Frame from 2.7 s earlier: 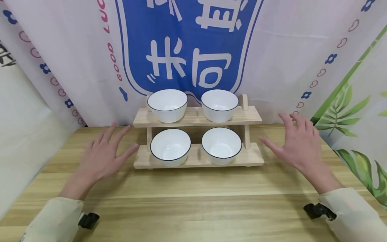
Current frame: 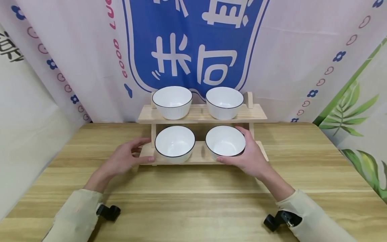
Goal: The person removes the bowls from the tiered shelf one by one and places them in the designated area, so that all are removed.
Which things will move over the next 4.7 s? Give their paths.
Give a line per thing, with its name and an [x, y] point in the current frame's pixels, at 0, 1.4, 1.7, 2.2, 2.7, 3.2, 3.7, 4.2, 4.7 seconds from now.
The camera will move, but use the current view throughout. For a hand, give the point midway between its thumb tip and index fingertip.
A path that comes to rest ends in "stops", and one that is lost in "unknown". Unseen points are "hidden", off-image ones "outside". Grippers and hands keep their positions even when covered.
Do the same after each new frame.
white bowl with dark rim: [226, 143] [224, 143] [221, 145] [216, 150] [205, 162] [198, 169] [192, 176] [183, 178] [173, 186]
right hand: [222, 141] [221, 142] [218, 143] [213, 148] [201, 160] [194, 168] [189, 174] [180, 177] [170, 183]

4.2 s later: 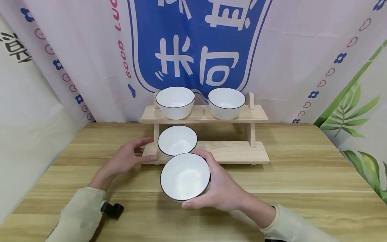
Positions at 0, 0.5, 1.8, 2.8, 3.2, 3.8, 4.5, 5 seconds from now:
white bowl with dark rim: [185, 177] [175, 184] [159, 189] [154, 194] stops
right hand: [182, 175] [172, 181] [157, 185] [153, 191] [155, 193] [157, 186] [162, 169] [178, 149]

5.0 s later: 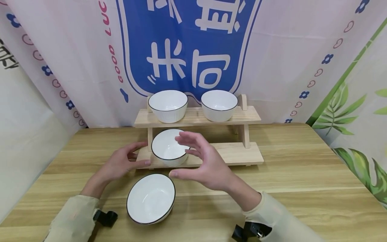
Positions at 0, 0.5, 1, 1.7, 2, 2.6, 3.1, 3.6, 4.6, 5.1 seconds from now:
white bowl with dark rim: [171, 147] [171, 147] [171, 147] [172, 147] [171, 147] [171, 146] [172, 147] [178, 149] [192, 154] [196, 161]
right hand: [171, 152] [181, 143] [179, 147] [171, 146] [169, 145] [168, 144] [170, 145] [176, 147] [189, 151] [193, 158]

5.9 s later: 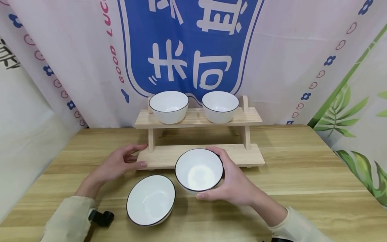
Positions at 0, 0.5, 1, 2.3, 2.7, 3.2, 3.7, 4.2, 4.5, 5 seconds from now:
white bowl with dark rim: [199, 171] [202, 181] [201, 187] [199, 193] stops
right hand: [196, 169] [200, 178] [198, 184] [197, 192] [196, 192] [201, 181] [222, 147] [232, 121] [231, 111] [226, 107]

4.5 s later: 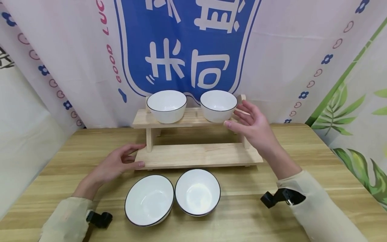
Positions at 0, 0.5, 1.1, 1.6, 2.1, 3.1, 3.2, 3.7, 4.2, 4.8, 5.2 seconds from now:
white bowl with dark rim: [218, 106] [218, 106] [217, 106] [217, 106] [217, 106] [221, 112] [222, 113] [227, 119] [233, 130] [236, 151] [238, 162]
right hand: [230, 110] [224, 106] [214, 103] [214, 100] [212, 101] [215, 109] [216, 109] [222, 114] [227, 126] [230, 147] [232, 159]

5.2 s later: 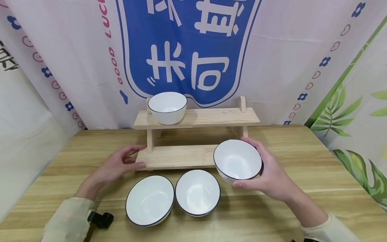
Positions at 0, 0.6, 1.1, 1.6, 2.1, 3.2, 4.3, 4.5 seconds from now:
white bowl with dark rim: [238, 162] [239, 174] [240, 179] [241, 183] [241, 186] [242, 190] stops
right hand: [232, 160] [233, 170] [235, 176] [237, 181] [237, 184] [238, 189] [227, 162] [218, 153]

